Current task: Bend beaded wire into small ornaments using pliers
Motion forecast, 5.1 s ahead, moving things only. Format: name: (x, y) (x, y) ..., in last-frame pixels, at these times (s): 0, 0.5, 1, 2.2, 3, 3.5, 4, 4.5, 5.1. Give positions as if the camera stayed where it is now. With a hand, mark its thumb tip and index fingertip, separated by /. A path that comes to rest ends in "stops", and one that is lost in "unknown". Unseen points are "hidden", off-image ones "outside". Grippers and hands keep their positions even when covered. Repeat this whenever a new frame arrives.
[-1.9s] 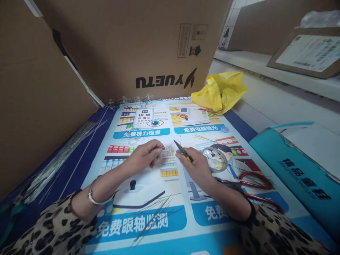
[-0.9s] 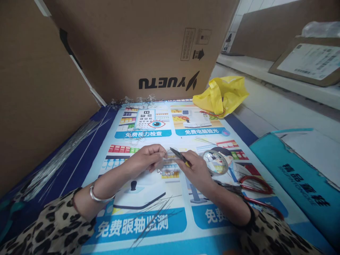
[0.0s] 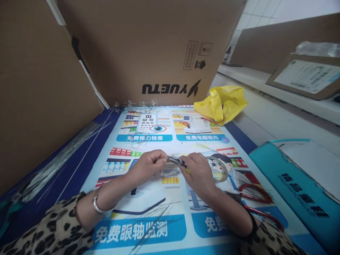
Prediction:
yellow-handled needle-nose pliers: (181, 163) (180, 164) (181, 165) (180, 166) (185, 162) (188, 161) (184, 162) (187, 156) (184, 160)
beaded silver wire ornament: (169, 167) (169, 172) (170, 171) (168, 170) (168, 165) (172, 172) (173, 180) (174, 177) (173, 177)
left hand: (167, 161)/(166, 165) (167, 163)/(166, 168) (166, 164)/(164, 167) (165, 164)/(163, 167) (163, 154)/(162, 159) (168, 162)/(165, 165) (169, 166)/(167, 170) (171, 166)/(169, 170) (173, 170)/(170, 180)
right hand: (181, 165)/(180, 160) (182, 166)/(180, 164) (178, 167)/(178, 166) (180, 169)/(179, 165) (180, 165)/(181, 168) (178, 168)/(182, 163) (177, 170)/(176, 168) (180, 168)/(181, 167) (177, 168)/(177, 169)

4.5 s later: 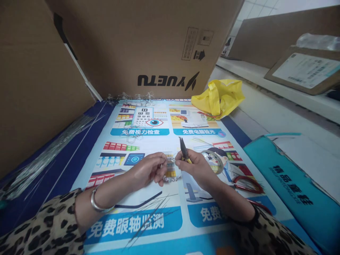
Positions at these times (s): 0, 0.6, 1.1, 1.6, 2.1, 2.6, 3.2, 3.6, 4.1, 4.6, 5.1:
yellow-handled needle-nose pliers: (184, 150) (181, 154) (180, 155) (181, 154) (178, 155) (181, 154) (182, 153) (179, 159) (176, 160) stops
beaded silver wire ornament: (171, 171) (170, 170) (169, 168) (170, 171) (169, 176) (168, 174) (167, 173) (164, 163) (163, 164) stops
left hand: (168, 160)/(166, 163) (170, 163)/(166, 174) (170, 163)/(167, 172) (172, 166)/(162, 178) (171, 167)/(163, 177) (169, 168)/(170, 175) (172, 167)/(168, 173) (164, 157)/(162, 162) (162, 157)/(161, 161) stops

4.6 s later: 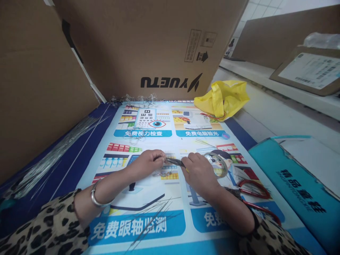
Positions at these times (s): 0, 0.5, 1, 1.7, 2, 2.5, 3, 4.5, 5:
yellow-handled needle-nose pliers: (179, 163) (178, 164) (178, 164) (178, 164) (179, 164) (181, 164) (163, 197) (182, 167) (181, 161)
beaded silver wire ornament: (165, 166) (165, 167) (164, 168) (164, 168) (165, 164) (166, 164) (162, 163) (170, 175) (172, 171)
left hand: (164, 160)/(165, 165) (164, 160)/(165, 165) (164, 161)/(165, 166) (164, 161)/(165, 166) (167, 160)/(165, 165) (167, 153)/(165, 159) (163, 153)/(162, 154) (167, 172)/(168, 173) (166, 167)/(165, 167)
right hand: (183, 164)/(184, 166) (183, 165)/(184, 166) (182, 166)/(184, 168) (184, 167)/(185, 168) (179, 166)/(183, 167) (175, 167)/(177, 171) (162, 205)/(162, 196) (177, 178)/(174, 177) (177, 174)/(177, 173)

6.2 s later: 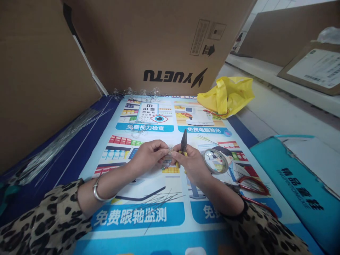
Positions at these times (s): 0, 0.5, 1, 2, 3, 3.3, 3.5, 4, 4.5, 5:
yellow-handled needle-nose pliers: (184, 143) (185, 142) (184, 142) (174, 152) (174, 154) (174, 154) (174, 154) (174, 155) (174, 155) (176, 157)
beaded silver wire ornament: (168, 159) (168, 159) (168, 158) (161, 161) stops
left hand: (170, 150)/(168, 154) (171, 150)/(168, 152) (172, 150)/(167, 151) (160, 141)/(155, 141) (161, 143)/(156, 144) (161, 143)/(157, 144) (161, 144)/(156, 144) (161, 142)/(156, 143) (162, 138)/(157, 141) (162, 139)/(158, 142)
right hand: (172, 152)/(173, 152) (173, 151)/(174, 151) (172, 151)/(174, 151) (182, 151)/(178, 146) (180, 152)/(177, 148) (180, 153)/(176, 148) (179, 153)/(176, 148) (180, 152)/(177, 150) (180, 154)/(178, 155) (176, 158)/(176, 160)

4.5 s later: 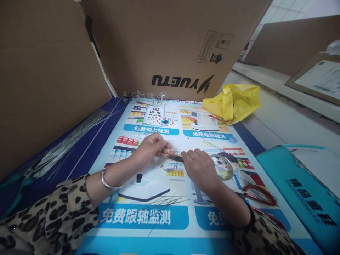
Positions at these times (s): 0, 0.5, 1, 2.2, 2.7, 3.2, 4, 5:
left hand: (169, 141)/(164, 144) (169, 141)/(166, 145) (165, 138)/(160, 141) (171, 148)/(165, 151) (171, 148)/(166, 151) (172, 148)/(166, 151) (172, 149)/(165, 152) (176, 152)/(173, 155)
right hand: (186, 158)/(183, 158) (181, 161)/(181, 163) (184, 156)/(183, 154) (181, 158)/(179, 154) (181, 158)/(180, 155) (181, 158)/(180, 155) (181, 158)/(181, 158) (181, 166)/(183, 170)

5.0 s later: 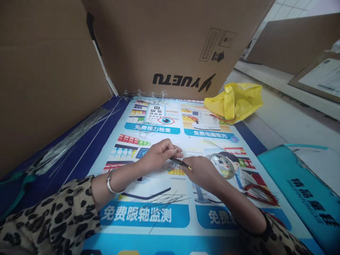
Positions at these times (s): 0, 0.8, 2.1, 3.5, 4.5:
yellow-handled needle-nose pliers: (182, 163) (187, 155) (185, 155) (186, 155) (190, 154)
left hand: (178, 151)/(174, 154) (172, 146)/(171, 150) (164, 155)/(166, 154) (168, 156)/(168, 153) (173, 149)/(173, 151)
right hand: (182, 165)/(184, 169) (185, 157)/(189, 159) (188, 158)/(189, 159) (188, 157)/(187, 158) (188, 155)/(187, 154)

